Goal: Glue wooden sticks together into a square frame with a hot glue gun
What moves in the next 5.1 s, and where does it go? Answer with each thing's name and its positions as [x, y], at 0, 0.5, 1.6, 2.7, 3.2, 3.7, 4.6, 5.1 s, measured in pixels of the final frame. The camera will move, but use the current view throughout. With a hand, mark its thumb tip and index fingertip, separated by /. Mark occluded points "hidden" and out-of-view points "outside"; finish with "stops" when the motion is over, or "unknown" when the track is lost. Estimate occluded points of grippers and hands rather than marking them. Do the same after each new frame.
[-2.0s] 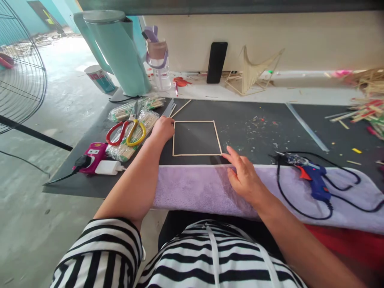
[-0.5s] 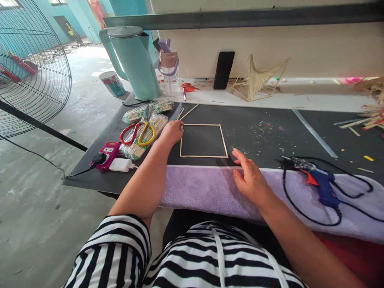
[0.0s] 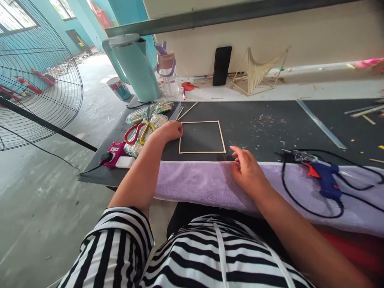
square wooden stick frame: [202, 137] [202, 138] [200, 136] [200, 137] [200, 134] [205, 131] stops
left hand: [178, 137]/[182, 137] [179, 151]/[183, 152] [178, 149]/[178, 151] [180, 132]/[181, 131] [181, 129]/[181, 130] [186, 122]/[188, 119] [183, 107]/[184, 103] [183, 105]/[187, 109]
right hand: [234, 163]/[228, 147] [235, 164]/[228, 146] [235, 164]/[229, 147] [231, 143]/[226, 132] [230, 139]/[226, 133] [225, 137]/[223, 133] stops

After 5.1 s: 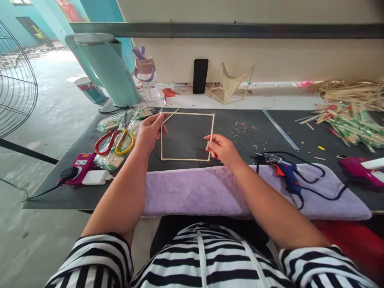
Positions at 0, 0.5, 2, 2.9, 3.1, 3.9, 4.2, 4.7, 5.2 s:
square wooden stick frame: [187, 137] [187, 135] [193, 131] [198, 122] [196, 123] [190, 131] [185, 129] [180, 127] [184, 128]
left hand: [165, 113]/[168, 116] [164, 113]/[169, 119] [173, 155]/[165, 159] [169, 139]/[171, 135] [167, 139]/[168, 136] [169, 141]/[170, 136] [167, 140]/[167, 138] [163, 137]/[163, 136] [165, 139]/[166, 139]
right hand: [206, 143]/[204, 140] [209, 139]/[207, 135] [210, 139]/[209, 136] [218, 133]/[217, 131] [216, 135]/[215, 132] [212, 137]/[210, 134] [210, 136]/[205, 131] [209, 138]/[204, 140] [206, 142]/[207, 146]

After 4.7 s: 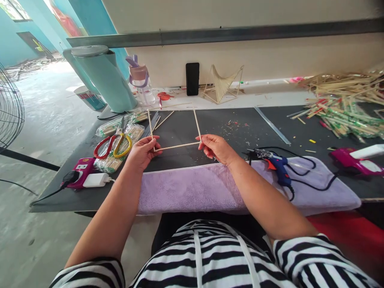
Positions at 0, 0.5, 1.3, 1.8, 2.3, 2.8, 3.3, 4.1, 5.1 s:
square wooden stick frame: [174, 129] [178, 130] [171, 129] [176, 133] [178, 140] stops
left hand: [158, 139]/[158, 138] [160, 141]/[161, 140] [155, 140]/[158, 139] [158, 142]/[161, 141] [161, 143]/[162, 144] [153, 152]/[154, 149] [157, 159]/[159, 158] stops
right hand: [200, 138]/[197, 140] [199, 142]/[200, 145] [200, 148]/[198, 137] [209, 140]/[208, 137] [202, 145]/[198, 144] [201, 149]/[197, 146] [199, 154]/[196, 151] [199, 152]/[196, 151] [199, 154]/[197, 155]

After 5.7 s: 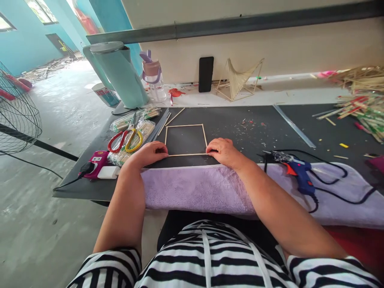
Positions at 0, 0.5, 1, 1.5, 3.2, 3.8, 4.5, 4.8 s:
left hand: [167, 155]/[166, 155] [165, 132]/[166, 131] [166, 131]/[166, 128] [166, 131]/[166, 128] [168, 132]/[168, 124] stops
right hand: [209, 152]/[207, 155] [208, 154]/[205, 152] [209, 153]/[205, 152] [209, 153]/[205, 152] [167, 156]/[166, 159] [167, 156]/[166, 160] [210, 147]/[204, 140] [208, 156]/[202, 142]

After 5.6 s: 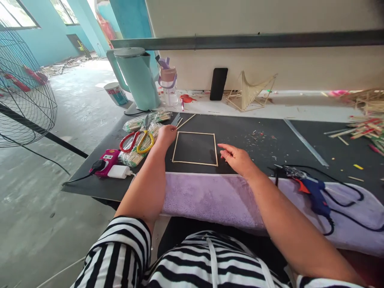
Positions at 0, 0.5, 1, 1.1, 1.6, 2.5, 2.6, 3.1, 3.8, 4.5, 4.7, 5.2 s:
single wooden stick: [186, 122] [186, 122] [188, 118] [191, 114] [192, 114] [190, 120] [188, 122] [192, 123] [190, 118] stops
blue hot glue gun: [311, 189] [311, 189] [311, 189] [311, 189] [311, 189] [286, 123] [298, 116] [248, 140] [242, 144] [241, 144] [245, 142] [241, 143]
left hand: [174, 130]/[175, 129] [180, 127]/[181, 125] [185, 126]/[187, 122] [192, 126]/[194, 122] [197, 130]/[198, 128] [198, 122]/[195, 126] [195, 119]/[190, 124] [197, 118]/[194, 122] [196, 116]/[195, 120] [196, 116]/[195, 120] [197, 116]/[196, 120] [199, 117]/[197, 122]
right hand: [221, 152]/[216, 146] [228, 146]/[221, 138] [227, 145]/[220, 137] [227, 145]/[219, 137] [297, 167]/[293, 162] [283, 133]/[283, 130] [279, 128]/[274, 127] [237, 153]/[232, 152] [233, 155]/[233, 159] [232, 155]/[232, 156] [235, 154]/[234, 154] [232, 155]/[232, 158]

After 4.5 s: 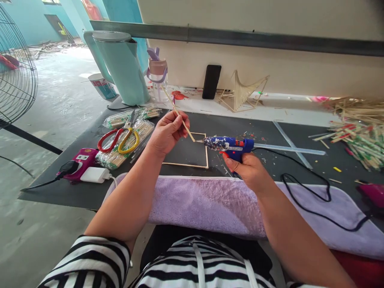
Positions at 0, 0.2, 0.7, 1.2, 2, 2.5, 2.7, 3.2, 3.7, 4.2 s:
single wooden stick: [179, 116] [179, 116] [181, 117] [181, 117] [180, 117] [205, 132] [207, 138] [202, 137] [198, 135] [197, 135]
blue hot glue gun: [233, 146] [237, 145] [232, 146] [232, 146] [232, 145] [255, 134] [254, 135] [261, 140] [242, 162] [242, 161]
left hand: [185, 113]/[184, 119] [186, 114]/[185, 119] [189, 115]/[186, 121] [188, 116]/[186, 121] [186, 116]/[185, 119] [212, 143]/[210, 141] [214, 150]/[213, 148] [210, 148]/[208, 145] [204, 141]/[203, 140] [204, 140]/[202, 139]
right hand: [223, 157]/[222, 159] [225, 156]/[225, 157] [223, 158]/[222, 161] [223, 159]/[222, 160] [223, 157]/[221, 158] [240, 141]/[241, 138] [239, 141]/[240, 140] [242, 148]/[243, 147] [235, 172]/[233, 166] [237, 170]/[235, 167]

